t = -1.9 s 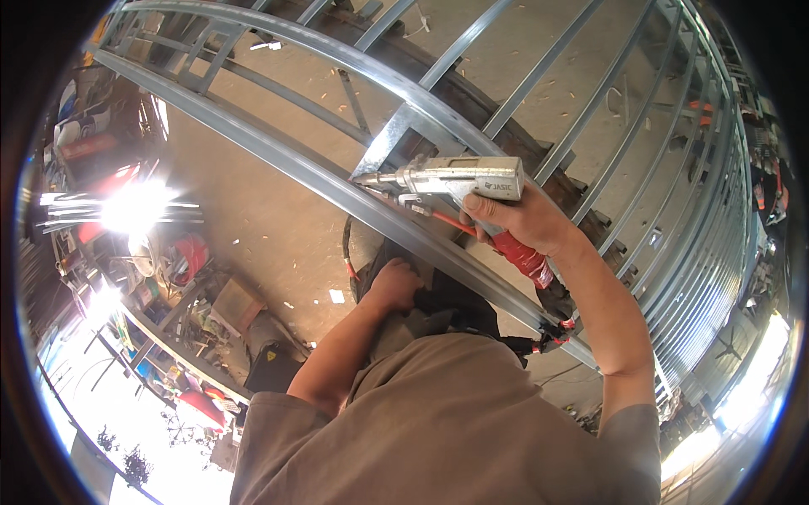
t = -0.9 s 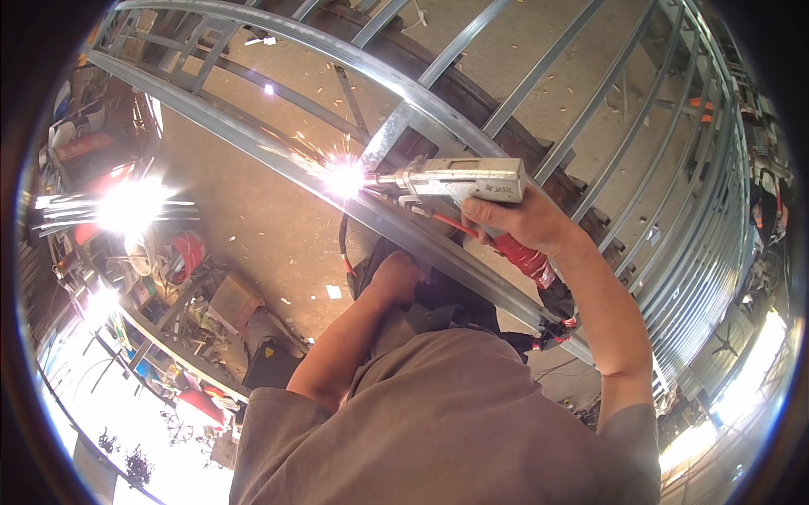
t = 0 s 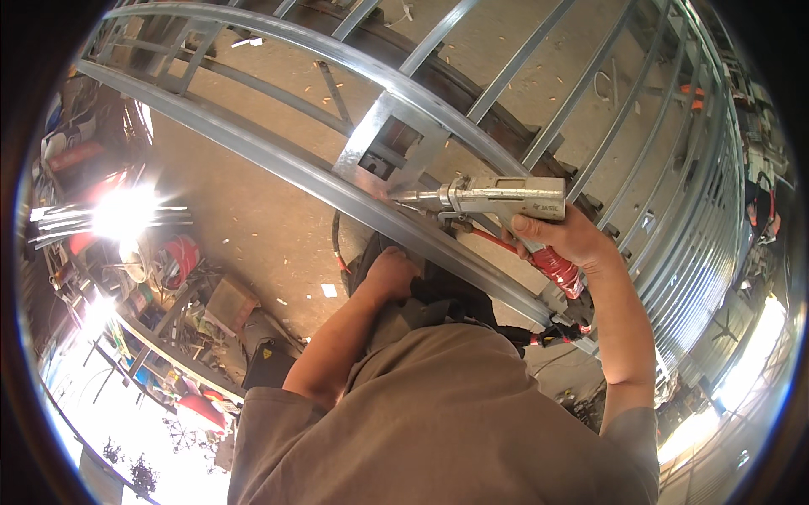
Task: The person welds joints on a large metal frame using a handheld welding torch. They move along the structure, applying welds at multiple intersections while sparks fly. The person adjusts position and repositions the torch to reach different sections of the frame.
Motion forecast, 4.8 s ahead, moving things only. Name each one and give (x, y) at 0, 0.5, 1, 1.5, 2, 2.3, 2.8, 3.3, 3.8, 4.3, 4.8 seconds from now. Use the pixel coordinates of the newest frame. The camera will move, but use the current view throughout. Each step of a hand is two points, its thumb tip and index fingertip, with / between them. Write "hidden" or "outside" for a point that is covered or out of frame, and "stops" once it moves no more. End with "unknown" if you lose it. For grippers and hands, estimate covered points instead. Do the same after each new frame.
silver welding torch with red-taped grip: (508, 201) (504, 206) (506, 208) (510, 212) (570, 251) (614, 323) (614, 343) (606, 338) stops
black sleeved welding cable with red tape: (506, 335) (503, 335) (504, 336) (505, 338) (480, 342) (477, 339) (467, 346) (454, 344) (442, 341) stops
left hand: (406, 290)/(412, 281) (403, 292)/(409, 283) (404, 293)/(409, 282) (404, 294)/(410, 284) (405, 289)/(411, 280) (420, 276)/(421, 268) (426, 277)/(427, 272) (431, 280)/(424, 273) (417, 274)/(411, 268) stops
right hand: (509, 222)/(497, 204) (507, 231)/(495, 204) (507, 233)/(495, 203) (511, 238)/(500, 201) (566, 281)/(559, 249) (600, 337)/(617, 312) (603, 351)/(620, 343) (594, 345)/(616, 338) stops

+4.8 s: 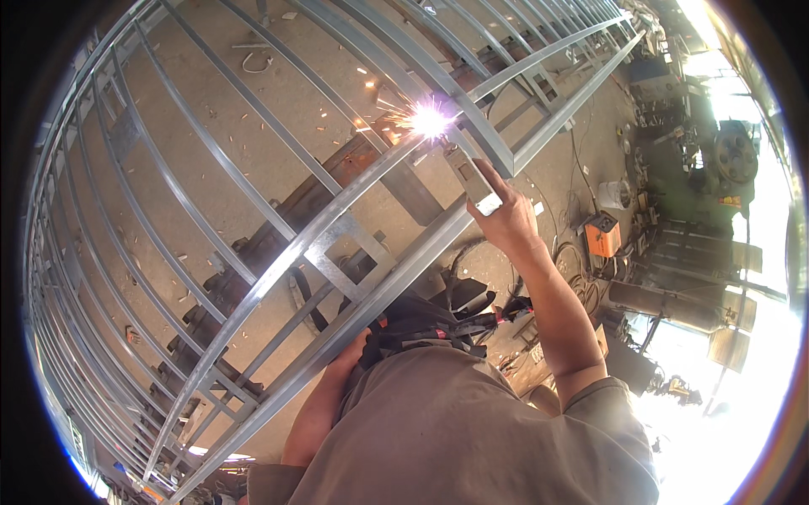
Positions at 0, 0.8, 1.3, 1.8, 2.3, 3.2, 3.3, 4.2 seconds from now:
silver welding torch with red-taped grip: (471, 178) (477, 186) (528, 151) (519, 123) (516, 127) (517, 130) (517, 130) (523, 136)
black sleeved welding cable with red tape: (455, 328) (456, 330) (464, 309) (481, 292) (482, 295) stops
left hand: (370, 339)/(368, 336) (370, 338)/(368, 338) (383, 323)/(379, 321) (404, 315)/(400, 313) (403, 314)/(398, 311) (414, 314)/(402, 310) stops
right hand: (472, 201)/(477, 160) (477, 207)/(483, 166) (522, 175)/(524, 157) (518, 136)/(512, 132) (514, 143)/(513, 123) (510, 145)/(511, 140) (510, 147)/(511, 142) (516, 154)/(516, 146)

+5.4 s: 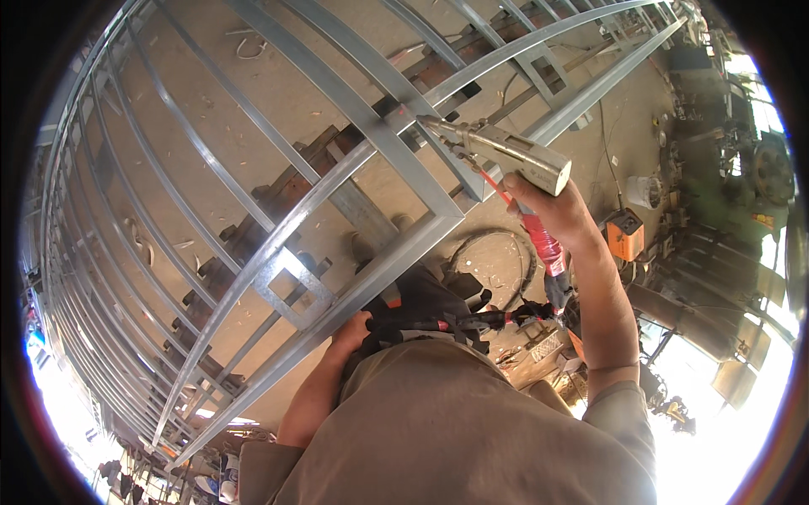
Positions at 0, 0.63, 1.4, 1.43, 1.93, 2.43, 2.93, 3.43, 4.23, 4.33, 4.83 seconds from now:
silver welding torch with red-taped grip: (518, 159) (483, 148) (474, 155) (475, 155) (477, 159) (482, 163) (486, 167) (489, 171) (550, 203) (548, 185) outside
black sleeved welding cable with red tape: (455, 324) (450, 328) (450, 329) (451, 329) (452, 329) (453, 329) (454, 328) (455, 329) (461, 302) (466, 293) (464, 236)
left hand: (380, 329)/(370, 321) (371, 330)/(366, 326) (379, 332)/(366, 324) (379, 332)/(366, 323) (380, 334)/(367, 323) (381, 335)/(368, 322) (380, 334)/(369, 323) (377, 334)/(370, 322) (384, 310)/(376, 300) (384, 300)/(384, 292) (375, 336)/(358, 333)
right hand: (505, 177)/(500, 158) (473, 163)/(465, 145) (458, 177)/(460, 160) (458, 177)/(460, 161) (461, 180)/(460, 158) (465, 187)/(466, 165) (470, 191)/(468, 167) (473, 195)/(473, 170) (538, 235)/(543, 205) (544, 221)/(544, 193) (690, 19)/(650, 13)

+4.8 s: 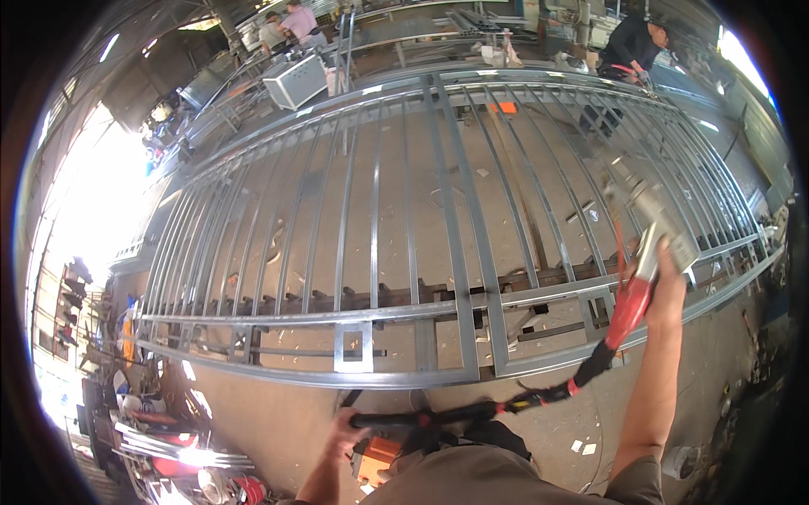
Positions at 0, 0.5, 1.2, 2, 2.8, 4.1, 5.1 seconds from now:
silver welding torch with red-taped grip: (655, 225) (580, 320) (512, 343) (503, 336) (508, 336) stops
black sleeved welding cable with red tape: (480, 412) (402, 499) (320, 501) (258, 440) (253, 452) (258, 481) (278, 497)
left hand: (368, 426)/(360, 413) (267, 445)/(276, 448) (235, 388)/(246, 396) (277, 381)/(286, 391) (290, 388)/(299, 399) (304, 401)/(315, 412) (312, 398)/(324, 407)
right hand: (665, 238)/(638, 246) (599, 314)/(582, 316) (525, 344)/(508, 342) (516, 335)/(499, 337) (519, 333)/(501, 334) stops

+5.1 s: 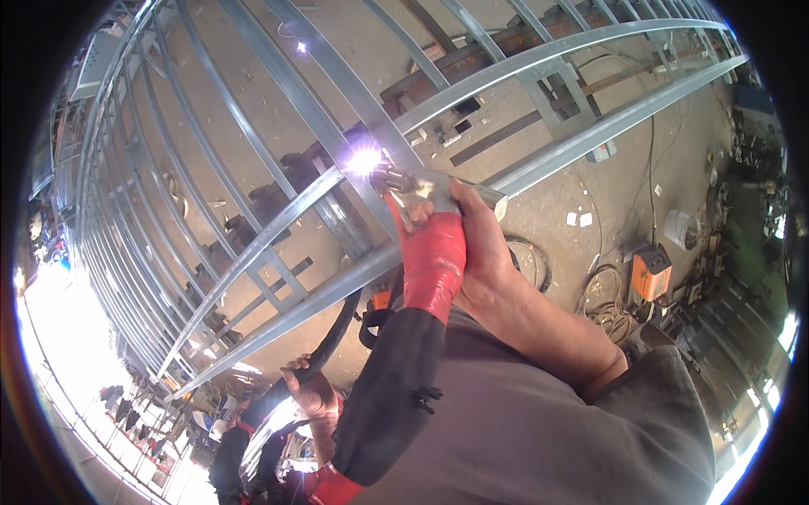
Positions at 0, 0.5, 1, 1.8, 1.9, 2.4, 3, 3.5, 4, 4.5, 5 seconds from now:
silver welding torch with red-taped grip: (436, 193) (482, 181) (499, 116) hidden hidden (301, 241) (335, 203) stops
black sleeved welding cable with red tape: (331, 482) (436, 409) (436, 354) (595, 211) (610, 191) (606, 206) (586, 238) (582, 243) (578, 252) (569, 260) (568, 261)
left hand: (282, 372)/(298, 369) (294, 362)/(304, 359) (320, 347)/(325, 345) (471, 276)/(462, 289) (489, 256)/(475, 270) (535, 241)/(521, 239) (524, 253)/(513, 250) (524, 255)/(511, 251) (521, 258)/(509, 257) (514, 261)/(503, 263) (512, 260)/(500, 261)
right hand: (451, 183)/(423, 194) (510, 178)/(473, 203) (547, 100)/(509, 123) unknown

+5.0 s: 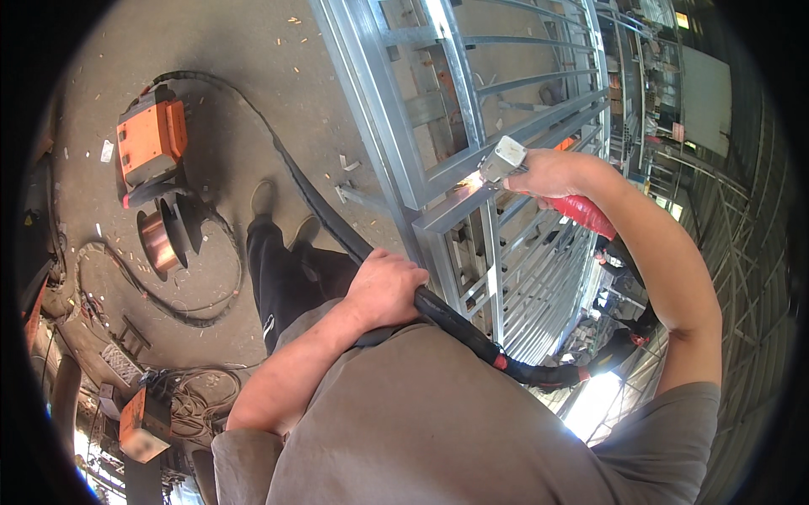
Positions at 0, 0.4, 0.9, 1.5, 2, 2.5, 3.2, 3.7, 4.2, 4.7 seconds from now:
silver welding torch with red-taped grip: (504, 160) (506, 161) (512, 163) (536, 187) (526, 184) (566, 224) (527, 300) (468, 290) (462, 282) (457, 281)
black sleeved welding cable with red tape: (477, 343) (478, 342) (476, 342) (457, 348) (462, 346) (414, 336) (351, 353) (275, 385) (267, 379) (270, 379)
left hand: (416, 301)/(411, 289) (414, 300)/(413, 288) (416, 300)/(413, 288) (401, 308)/(405, 291) (404, 311)/(408, 294) (363, 293)/(369, 277) (301, 265)/(306, 259) (240, 239)/(251, 243) (229, 235)/(240, 240) (232, 240)/(240, 242)
right hand: (505, 185)/(512, 178) (513, 185)/(516, 180) (517, 187)/(520, 182) (535, 209)/(536, 203) (529, 208)/(527, 184) (569, 249)/(558, 230) (519, 326)/(530, 294) (473, 303)/(456, 284) (452, 293)/(461, 269) (446, 295)/(463, 269)

